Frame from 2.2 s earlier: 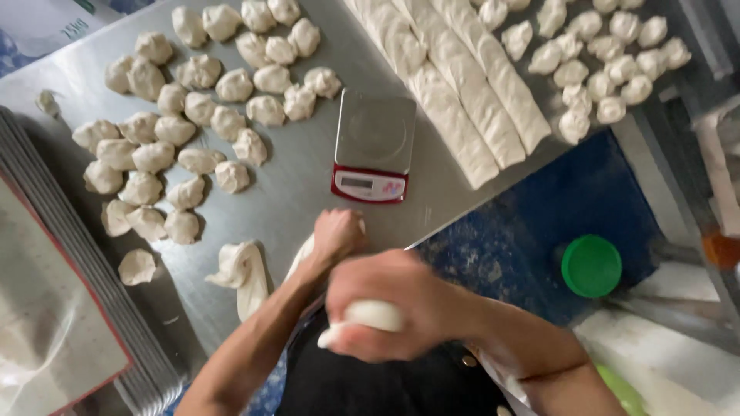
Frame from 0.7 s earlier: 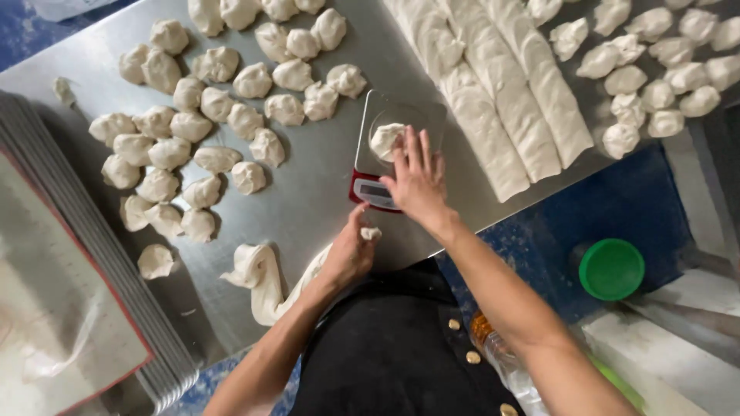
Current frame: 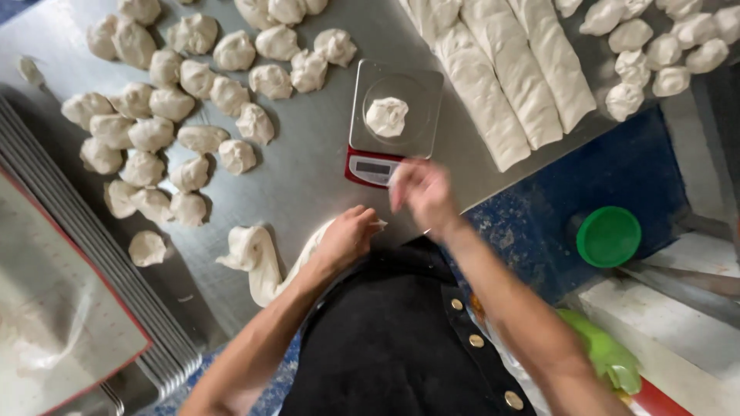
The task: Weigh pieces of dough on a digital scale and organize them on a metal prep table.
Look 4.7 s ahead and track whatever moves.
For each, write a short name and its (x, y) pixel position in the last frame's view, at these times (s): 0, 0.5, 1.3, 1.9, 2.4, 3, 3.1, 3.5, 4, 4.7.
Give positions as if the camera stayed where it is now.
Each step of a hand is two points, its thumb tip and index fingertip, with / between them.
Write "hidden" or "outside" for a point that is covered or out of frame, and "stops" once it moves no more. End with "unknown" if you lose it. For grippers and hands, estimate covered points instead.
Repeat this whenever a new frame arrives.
long dough strip: (266, 277) (259, 274) (261, 279) (265, 284) (263, 255) (243, 301) (245, 298) (250, 278) (255, 287) (259, 295)
dough piece: (386, 117) (386, 117) (386, 117) (380, 91) hidden hidden hidden hidden hidden hidden
dough piece: hidden hidden hidden hidden hidden hidden hidden (388, 213) (395, 139) (395, 139)
left hand: (376, 226)/(373, 219) (361, 210)/(363, 217) (387, 230)/(382, 211) (351, 250)/(346, 218) (338, 232)/(343, 217) (353, 243)/(337, 207) (357, 237)/(339, 205) (357, 232)/(351, 214) (359, 238)/(351, 208) (357, 240)/(346, 201)
right hand: (399, 172)/(398, 170) (379, 165)/(388, 132) (433, 127)/(432, 102) (362, 87)/(387, 90) outside (333, 203)/(341, 208) (342, 206)/(344, 211) (376, 257)/(393, 192) (362, 229)/(365, 223) (389, 170)/(398, 132)

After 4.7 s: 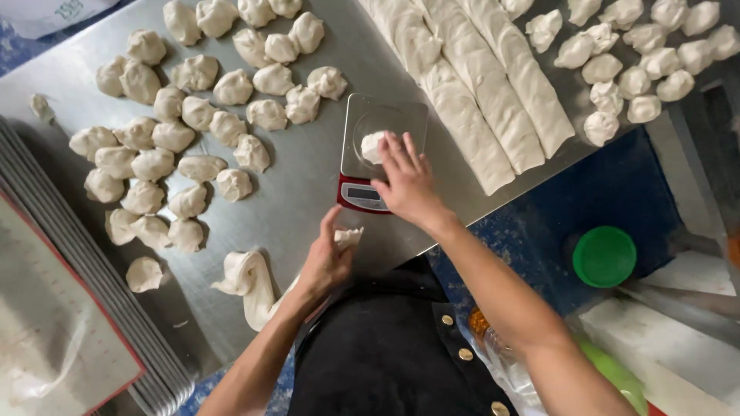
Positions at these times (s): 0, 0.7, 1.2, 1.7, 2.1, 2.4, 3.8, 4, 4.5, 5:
long dough strip: (260, 303) (270, 300) (260, 285) (239, 278) (234, 261) (232, 298) (244, 322) (245, 322) (247, 317) (255, 307)
dough piece: (373, 147) (373, 147) (368, 117) hidden hidden hidden hidden hidden hidden hidden
left hand: (352, 246)/(339, 208) (372, 241)/(365, 241) (353, 244)/(332, 194) (315, 240)/(316, 222) (338, 215)/(333, 198) (354, 234)/(329, 190) (350, 255)/(344, 251) (346, 254)/(342, 239) (337, 251)/(328, 220) (346, 253)/(341, 224)
right hand: (377, 175)/(382, 139) (393, 214)/(389, 214) (358, 132)/(367, 86) unknown

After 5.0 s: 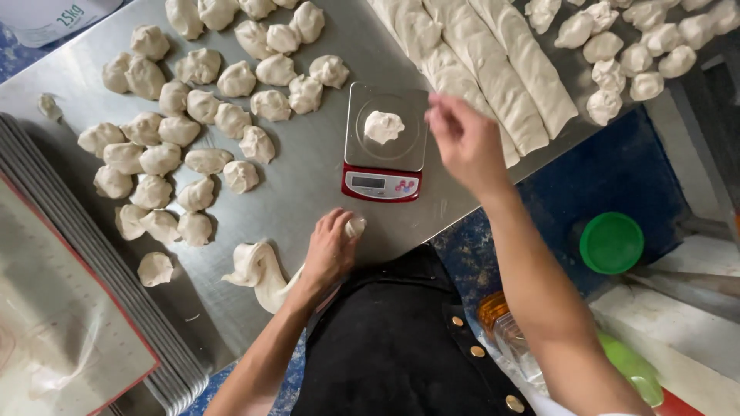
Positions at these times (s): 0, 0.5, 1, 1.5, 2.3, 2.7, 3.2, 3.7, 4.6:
long dough strip: (273, 291) (260, 277) (186, 200) (201, 205) (237, 268) (257, 288) (278, 279) (278, 277) (269, 282)
dough piece: (383, 127) outside (279, 87) (323, 7) outside stops
dough piece: hidden hidden hidden hidden hidden (359, 243) (378, 107) (371, 118) (371, 118)
left hand: (357, 242)/(351, 213) (337, 244)/(322, 217) (294, 146)/(297, 151) (299, 177)/(290, 176) (326, 236)/(323, 213) (361, 243)/(346, 226) (355, 253)/(348, 237) (372, 247)/(365, 233) (355, 242)/(356, 221)
right hand: (424, 120)/(422, 102) outside (278, 104)/(270, 91) outside (296, 201)/(306, 195) (345, 229)/(344, 235) (374, 158)/(376, 126) (374, 231)/(376, 227) (361, 223)/(363, 217)

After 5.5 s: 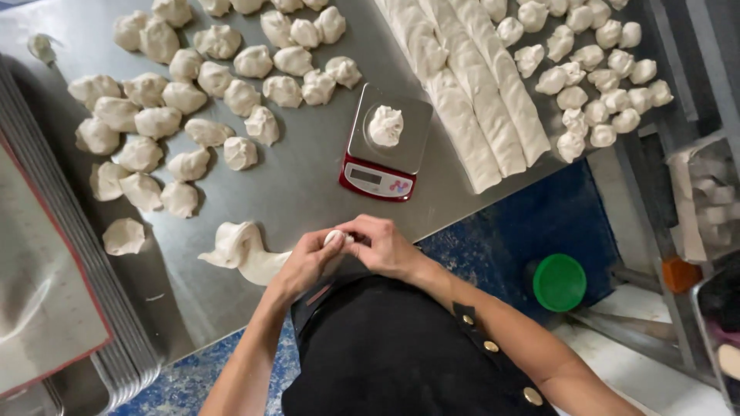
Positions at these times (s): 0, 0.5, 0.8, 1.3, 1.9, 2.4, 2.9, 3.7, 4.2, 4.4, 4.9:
long dough strip: (260, 266) (258, 277) (246, 298) (246, 298) (231, 288) (255, 274) (266, 273) (255, 258) (273, 243) (288, 237) (289, 230)
dough piece: (385, 126) (385, 126) (349, 143) (380, 265) (536, 126) (579, 108) stops
dough piece: hidden hidden hidden hidden hidden hidden hidden (344, 286) (396, 127) stops
left hand: (341, 236)/(347, 247) (354, 251)/(337, 238) (422, 326)/(426, 292) (355, 262)/(348, 261) (311, 274)/(300, 249) (326, 260)/(329, 254) (350, 258)/(341, 206) (341, 227)/(341, 219) (343, 224)/(337, 213) (360, 229)/(354, 211) (372, 222)/(365, 219)
right hand: (345, 244)/(341, 228) (434, 147)/(425, 134) (330, 150)/(344, 97) (357, 237)/(350, 208) (498, 146)/(522, 131) (333, 232)/(327, 239) (349, 219)/(350, 226) (339, 256)/(334, 260) (355, 214)/(355, 200) (363, 223)/(364, 215) (410, 182)/(405, 181)

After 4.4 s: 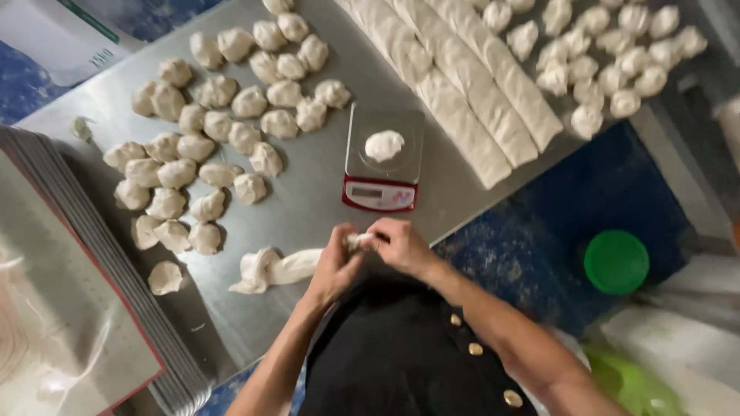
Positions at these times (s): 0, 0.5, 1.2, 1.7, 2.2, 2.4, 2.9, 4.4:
long dough strip: (295, 267) (298, 261) (298, 264) (279, 273) (277, 281) (274, 279) (288, 267) (295, 250)
dough piece: (384, 144) (384, 144) (361, 158) (355, 4) (353, 26) stops
dough piece: hidden hidden hidden hidden hidden hidden (361, 283) (382, 99)
left hand: (365, 248)/(356, 232) (378, 239)/(371, 238) (358, 196)/(359, 194) (343, 243)/(335, 238) (338, 268)/(334, 252) (345, 263)/(341, 253) (356, 242)/(354, 240) (351, 239)/(341, 212)
right hand: (366, 241)/(366, 234) (399, 193)/(395, 193) (356, 164)/(366, 123) (355, 53)/(377, 14) (365, 246)/(363, 236) (333, 242)/(339, 225) (347, 293)/(345, 297) (370, 215)/(369, 195)

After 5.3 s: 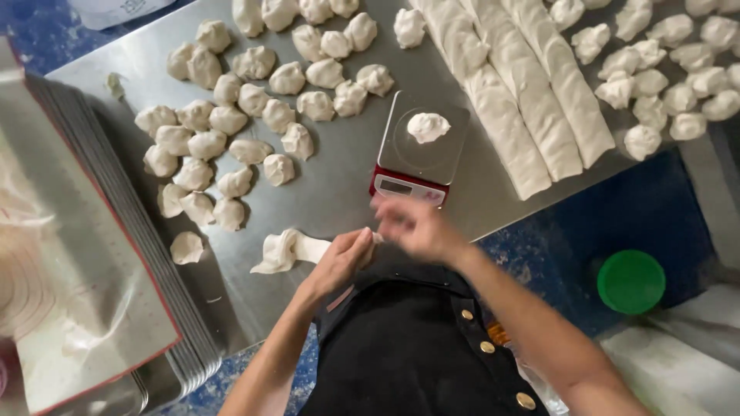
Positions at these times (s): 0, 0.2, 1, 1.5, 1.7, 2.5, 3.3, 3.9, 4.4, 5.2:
long dough strip: (308, 248) (306, 254) (299, 264) (298, 260) (296, 262) (289, 284) (310, 290) (319, 275) (329, 282) (328, 277)
dough piece: (428, 127) (428, 127) (428, 127) (428, 127) (428, 127) (413, 98) (381, 96) stops
left hand: (369, 232)/(370, 256) (371, 236)/(379, 255) (357, 231)/(363, 247) (362, 236)/(366, 255) (367, 242)/(364, 256) (340, 277)/(336, 263) (382, 266)/(363, 231) (387, 260)/(387, 245) (401, 268)/(398, 259) (389, 255)/(387, 248)
right hand: (383, 225)/(381, 203) (372, 251)/(371, 240) (410, 146)/(417, 121) (369, 244)/(366, 237) (424, 196)/(419, 189) (422, 86)/(412, 106) (365, 224)/(370, 230) (415, 208)/(411, 184) (406, 257)/(407, 253) (393, 243)/(394, 237)

